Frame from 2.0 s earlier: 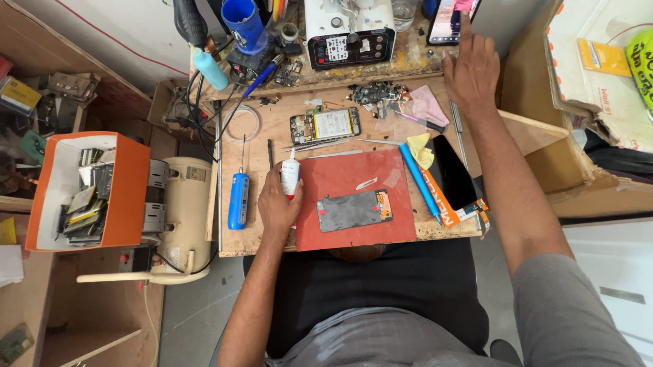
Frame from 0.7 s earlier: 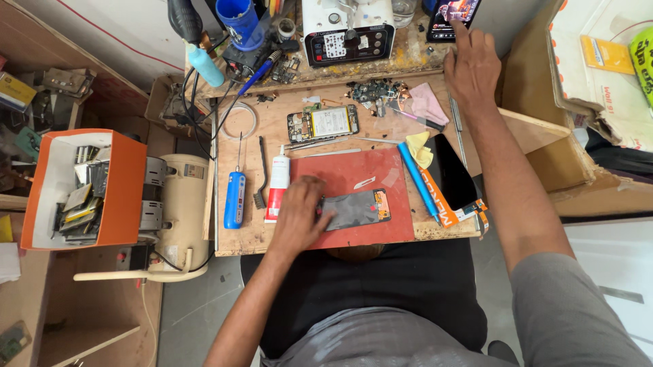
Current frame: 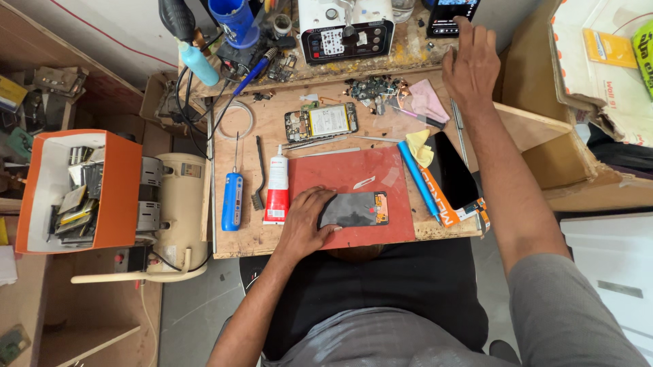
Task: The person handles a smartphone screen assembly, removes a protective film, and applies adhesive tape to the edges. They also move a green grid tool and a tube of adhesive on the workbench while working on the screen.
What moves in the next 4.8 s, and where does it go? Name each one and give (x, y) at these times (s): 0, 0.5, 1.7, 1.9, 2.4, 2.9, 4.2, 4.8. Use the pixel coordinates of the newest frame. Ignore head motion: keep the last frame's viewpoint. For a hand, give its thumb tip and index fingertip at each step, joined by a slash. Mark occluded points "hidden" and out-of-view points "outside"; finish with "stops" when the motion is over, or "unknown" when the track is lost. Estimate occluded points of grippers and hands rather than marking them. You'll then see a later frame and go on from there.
left hand: (339, 230)/(334, 192) (339, 229)/(335, 195) (326, 214)/(319, 196) (329, 218)/(328, 211) stops

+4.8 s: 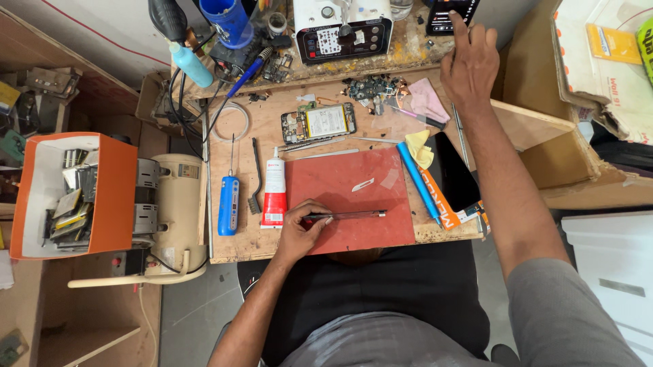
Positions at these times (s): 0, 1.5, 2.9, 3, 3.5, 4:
black smartphone screen assembly: (345, 214) (339, 205) (299, 167) (303, 172) (308, 179) (307, 190)
left hand: (329, 218)/(328, 214) (319, 207)/(312, 196) (283, 177)/(248, 148) (299, 187)/(273, 155) (306, 203)/(298, 189) (304, 210)/(293, 196)
right hand: (457, 54)/(456, 15) (440, 117)/(440, 107) (323, 202)/(322, 186) (322, 206)/(321, 190) (324, 222)/(327, 205) (324, 229)/(326, 212)

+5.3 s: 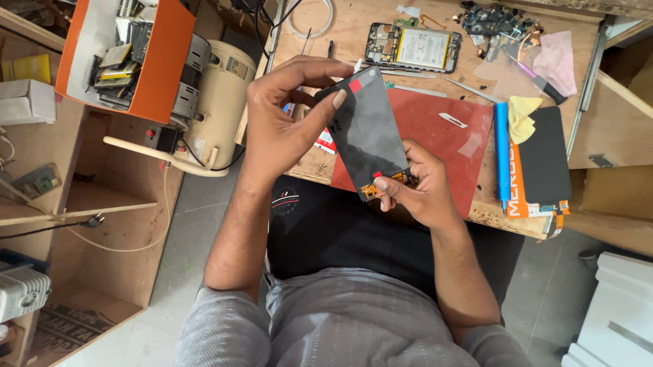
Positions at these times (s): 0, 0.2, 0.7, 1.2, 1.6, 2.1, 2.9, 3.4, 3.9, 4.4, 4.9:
black smartphone screen assembly: (365, 133) (365, 133) (360, 134) (358, 137) (389, 110) (385, 102) (388, 105) (392, 104) (418, 90) (393, 98) (388, 108)
left hand: (340, 94)/(344, 71) (344, 98)/(347, 73) (346, 95)/(345, 76) (347, 97)/(343, 80) (371, 115)/(362, 99) (366, 108)/(365, 102) (391, 147)/(392, 129) (387, 142)/(386, 131) (372, 107)/(372, 85) (380, 125)/(409, 105) (352, 139)/(417, 114)
right hand: (378, 179)/(380, 159) (377, 179)/(380, 158) (373, 180)/(375, 159) (372, 181)/(374, 161) (391, 166)/(392, 147) (418, 161)/(399, 131) (425, 163)/(417, 129) (428, 165)/(419, 128) (434, 153)/(438, 118) (372, 184)/(391, 140) (391, 191)/(412, 156)

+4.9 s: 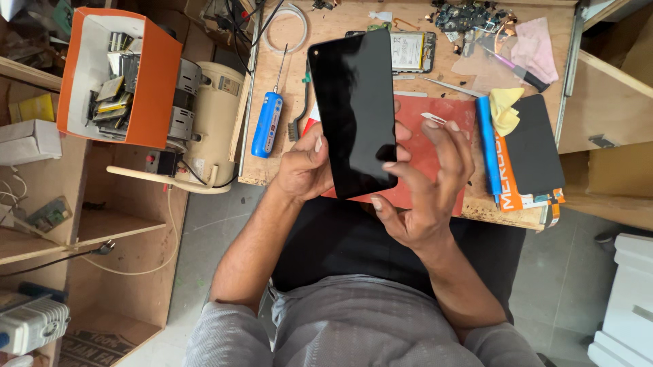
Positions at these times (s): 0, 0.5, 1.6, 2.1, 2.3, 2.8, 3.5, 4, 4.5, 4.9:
black smartphone screen assembly: (356, 114) (372, 127) (345, 108) (349, 114) (355, 120) (400, 139) (380, 159) (421, 141) (423, 140) (414, 143)
left hand: (321, 149)/(388, 116) (332, 159)/(381, 128) (305, 133)/(379, 101) (309, 146)/(380, 112) (344, 168)/(381, 115) (373, 146)/(372, 116) (342, 125)/(348, 121) (380, 177)/(378, 176) (378, 198)/(374, 195) (375, 163)/(371, 165)
right hand: (370, 194)/(390, 157) (392, 189)/(387, 143) (383, 203)/(374, 158) (356, 217)/(348, 179) (362, 217)/(365, 173) (400, 163)/(404, 146) (388, 180)/(388, 165) (418, 162)/(421, 148) (421, 161)/(424, 147) (413, 165)/(417, 149)

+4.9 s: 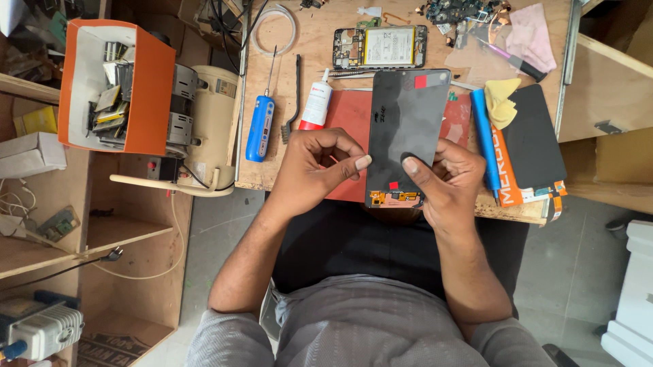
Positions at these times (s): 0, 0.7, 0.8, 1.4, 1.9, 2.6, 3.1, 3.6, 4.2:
black smartphone screen assembly: (405, 139) (417, 134) (408, 135) (366, 96) (371, 103) (402, 122) (401, 121) stops
left hand: (366, 161)/(362, 163) (383, 208)/(373, 193) (384, 187)/(369, 188) (357, 157)/(339, 170) (356, 161)/(331, 173) (372, 171)/(362, 180) (374, 172)/(362, 182) (374, 173)/(360, 183) (375, 177)/(359, 180)
right hand: (406, 161)/(409, 144) (421, 156)/(419, 138) (421, 158)/(415, 138) (412, 170)/(399, 157) (413, 178)/(401, 167) (414, 170)/(417, 157) (414, 170)/(419, 159) (413, 170)/(418, 160) (409, 168)/(413, 156)

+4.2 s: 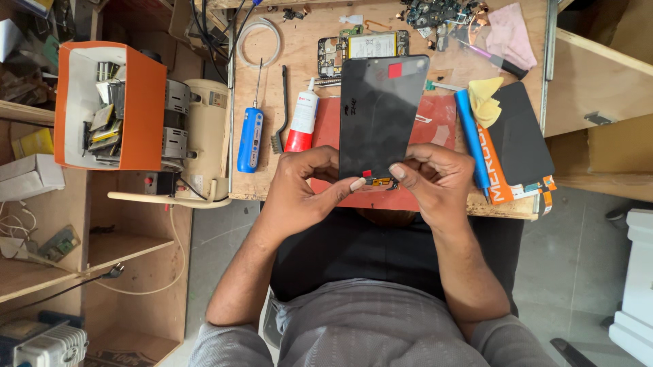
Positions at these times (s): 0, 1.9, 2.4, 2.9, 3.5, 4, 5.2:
black smartphone screen assembly: (379, 121) (327, 133) (322, 132) (323, 133) (324, 131) (321, 131) (327, 139)
left hand: (359, 180)/(344, 183) (326, 156)/(316, 157) (320, 155)/(314, 153) (322, 154)/(309, 160) (323, 150)/(317, 149) (324, 151)/(320, 146) (322, 161)/(322, 146)

